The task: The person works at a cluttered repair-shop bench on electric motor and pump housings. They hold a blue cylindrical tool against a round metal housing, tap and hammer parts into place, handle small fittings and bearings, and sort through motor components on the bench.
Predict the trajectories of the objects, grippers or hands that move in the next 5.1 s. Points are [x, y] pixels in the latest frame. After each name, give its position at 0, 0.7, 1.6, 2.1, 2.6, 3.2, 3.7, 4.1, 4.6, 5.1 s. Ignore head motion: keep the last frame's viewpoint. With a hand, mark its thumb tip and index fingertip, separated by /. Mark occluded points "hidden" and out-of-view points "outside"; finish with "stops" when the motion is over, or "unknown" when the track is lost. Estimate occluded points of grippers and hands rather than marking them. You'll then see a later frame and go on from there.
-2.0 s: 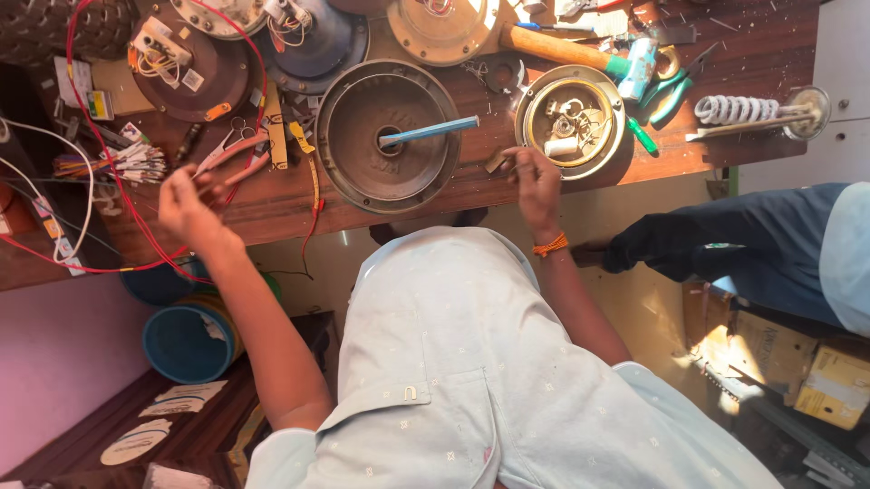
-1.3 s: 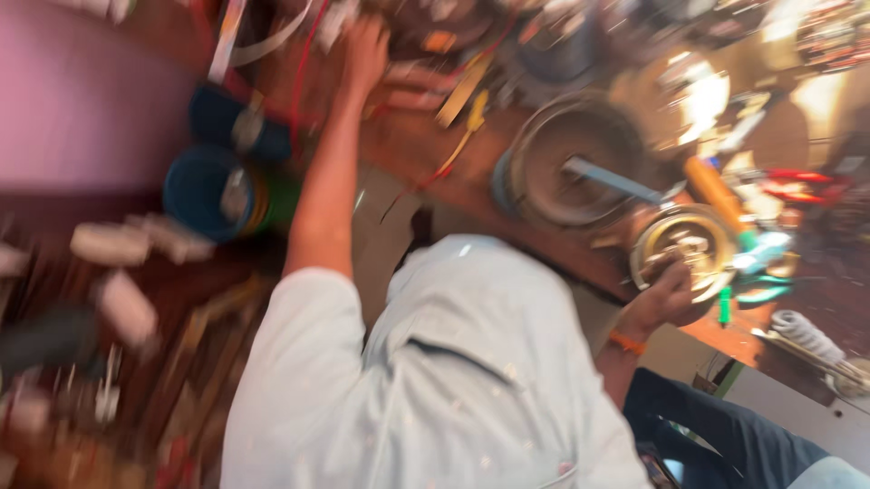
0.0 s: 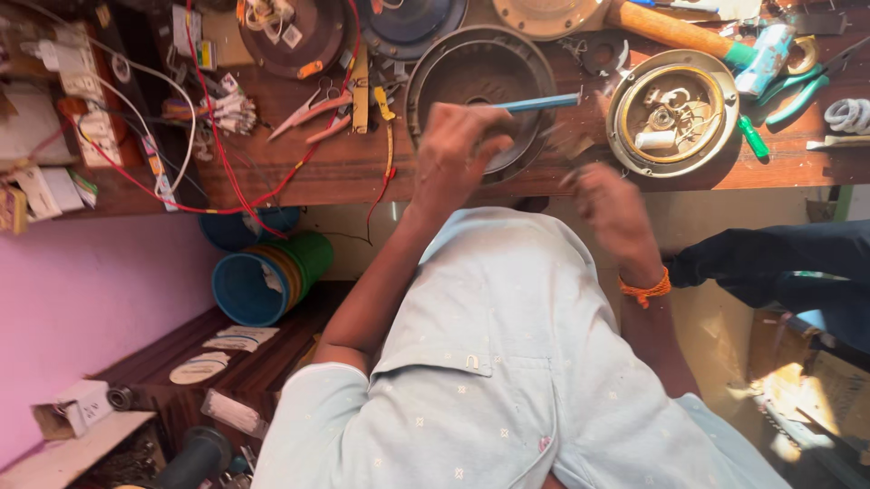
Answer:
blue steel chisel: [527, 105] [521, 109] [519, 101] [515, 102] [505, 99] [500, 92] [494, 91] [494, 91] [498, 92] [486, 97]
dark metal motor shaft: [571, 152] [745, 139] [595, 90] [578, 88] [559, 88] [560, 85] [599, 90] [726, 91] [638, 92] [642, 101]
round dark metal motor housing: [480, 101] [480, 101] [480, 101] [469, 104] [463, 98] [497, 111] stops
left hand: [507, 147]/[510, 115] [501, 120]/[500, 98] [437, 135]/[422, 105] [414, 101]/[400, 54] [419, 62]/[428, 37] [477, 110]/[471, 94] [472, 107]/[466, 88] [471, 110]/[466, 92] [475, 107]/[469, 90] [481, 108]/[465, 87]
right hand: [589, 165]/[567, 180] [687, 167]/[667, 142] [575, 109]/[587, 95] [557, 91]/[573, 106] [546, 95]/[560, 112] [560, 103]/[564, 114] [607, 111]/[614, 79] [650, 114]/[665, 85] [622, 110]/[629, 86] [633, 97]/[662, 72]

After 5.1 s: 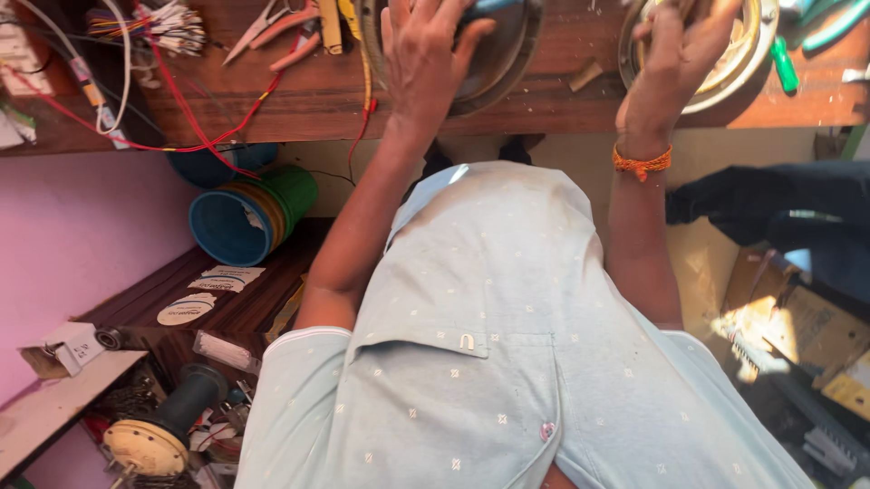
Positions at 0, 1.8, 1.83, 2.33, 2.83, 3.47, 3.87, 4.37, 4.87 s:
blue steel chisel: [487, 5] [537, 4] [537, 5] [532, 8] [537, 2] outside outside outside [549, 46]
dark metal motor shaft: [673, 14] [636, 12] [636, 12] [728, 60] [845, 119] [748, 44] [700, 7] outside [643, 66]
round dark metal motor housing: [453, 27] [453, 27] [453, 27] [453, 27] [453, 27] [453, 27] [453, 27] [496, 14] [496, 50]
left hand: [479, 20]/outside [470, 11]/[472, 1] [480, 13]/[478, 2] [517, 16]/[496, 11] [505, 16]/[488, 16] [514, 13]/[499, 2] [523, 7]/outside outside outside
right hand: [663, 7]/outside outside/[608, 11] outside/[609, 12] [808, 34]/[758, 38] [767, 72]/[813, 43] [703, 44]/[727, 9] [668, 21]/outside outside [601, 43]/[611, 28]

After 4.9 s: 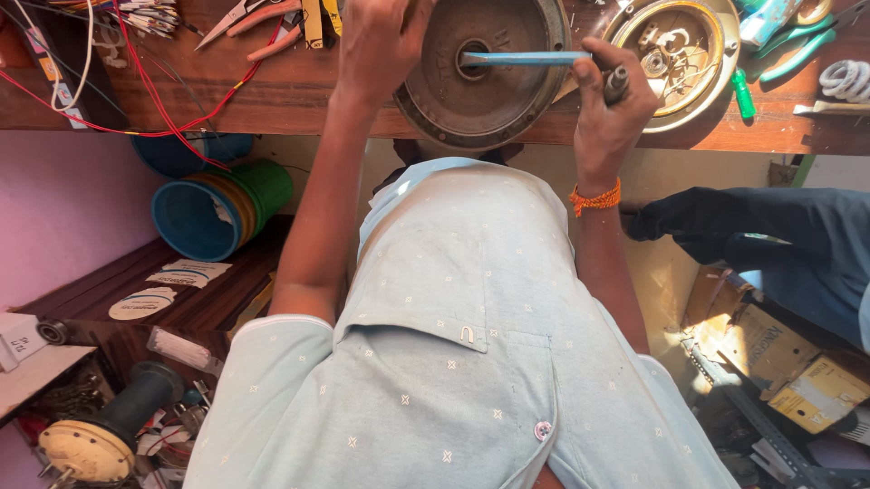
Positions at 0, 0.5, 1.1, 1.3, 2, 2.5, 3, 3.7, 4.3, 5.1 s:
blue steel chisel: [527, 58] [534, 69] [528, 59] [521, 59] [522, 58] [519, 64] [519, 49] [583, 60] [607, 79] [562, 83]
dark metal motor shaft: [616, 84] [614, 102] [798, 203] [577, 74] [608, 74] [772, 153] [645, 69] [672, 75] [674, 117] [648, 85]
round dark metal motor housing: [476, 57] [481, 58] [481, 58] [481, 58] [481, 58] [481, 58] [481, 58] [460, 62] [442, 62] [430, 67]
left hand: [430, 0]/outside [499, 86]/[510, 42] [499, 68]/[501, 43] [495, 73]/[500, 45] [493, 69]/[498, 40] [493, 72]/[499, 47] [488, 67]/[496, 21] [406, 26]/outside [429, 58]/[420, 33] [343, 71]/[340, 35]
right hand: [577, 59]/[587, 46] [577, 84]/[589, 73] [760, 169]/[788, 150] [602, 87]/[629, 61] [642, 96]/[674, 62] [730, 171]/[788, 154] [601, 79]/[628, 54] [644, 81]/[632, 77] [656, 116]/[641, 106] [623, 99]/[606, 101]

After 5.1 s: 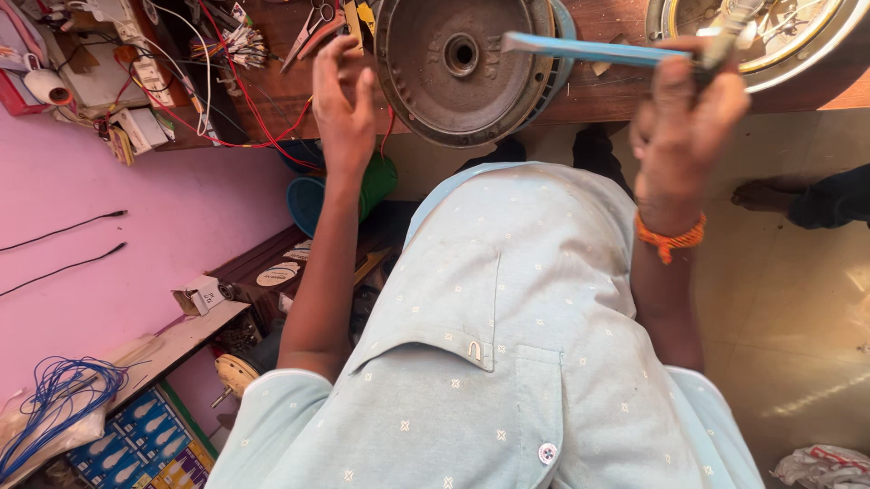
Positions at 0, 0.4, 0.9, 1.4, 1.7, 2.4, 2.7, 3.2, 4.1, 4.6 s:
blue steel chisel: [598, 52] [529, 54] [524, 67] [535, 39] [522, 48] [519, 50] [525, 57] [547, 47] [561, 45] [558, 38]
dark metal motor shaft: [723, 34] [619, 42] [615, 36] [641, 11] [613, 32] [603, 55] [596, 67] [741, 77] outside [628, 97]
round dark metal motor housing: [461, 54] [468, 58] [468, 51] [468, 44] [433, 49] [421, 50] [433, 45] stops
left hand: [374, 75]/[364, 42] [398, 95]/[388, 59] unknown
right hand: [677, 61]/[667, 63] [575, 53]/[588, 48] [568, 54]/[584, 45] [585, 35]/[600, 26] [567, 45]/[582, 36] [560, 59]/[574, 56] [555, 67]/[568, 67] [762, 88]/[761, 68] [816, 269]/outside [642, 123]/[695, 84]

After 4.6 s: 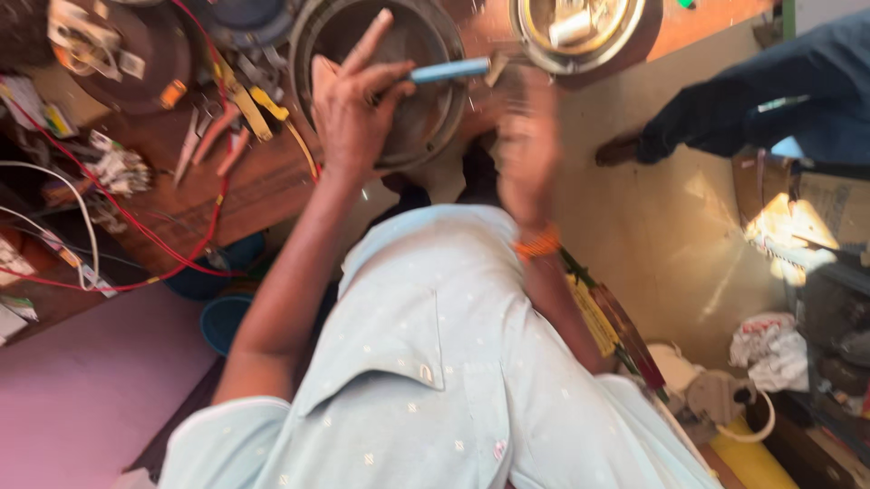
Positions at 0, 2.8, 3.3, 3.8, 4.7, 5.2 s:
blue steel chisel: [436, 73] [393, 66] [396, 64] [395, 64] [410, 64] [409, 69]
dark metal motor shaft: [519, 95] [462, 68] [473, 58] [471, 43] [521, 59] [701, 16]
round dark metal motor housing: [379, 79] hidden [349, 73] [352, 81] stops
right hand: [540, 110]/[563, 69] [428, 74]/[443, 62] [432, 67]/[450, 52] [433, 55]/[452, 48] [535, 65]/[520, 35] [630, 84]/[641, 53]

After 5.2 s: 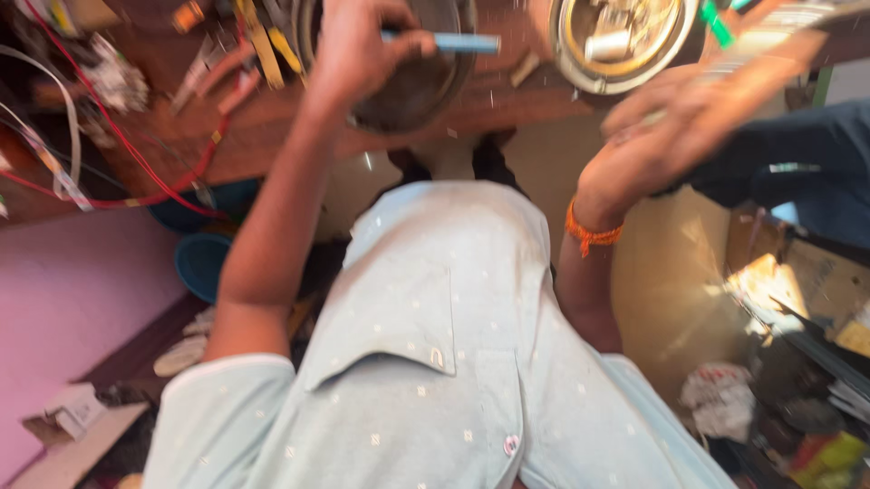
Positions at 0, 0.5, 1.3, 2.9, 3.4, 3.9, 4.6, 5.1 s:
blue steel chisel: [442, 43] [434, 39] [443, 35] [425, 53] [419, 59] [429, 49] [439, 55] [430, 57]
dark metal motor shaft: [741, 57] [509, 58] hidden [499, 51] [488, 80] [501, 65] [525, 78] [494, 80]
left hand: [435, 43]/[417, 26] [418, 47]/[404, 25] [425, 45]/[408, 23] [322, 8]/[323, 30] unknown
right hand: [655, 109]/[674, 80] [543, 60]/[555, 17] [575, 95]/[584, 76] [471, 62]/[479, 53] [457, 84]/[471, 78] [469, 73]/[486, 66] [523, 91]/[535, 53] [532, 125]/[579, 88]

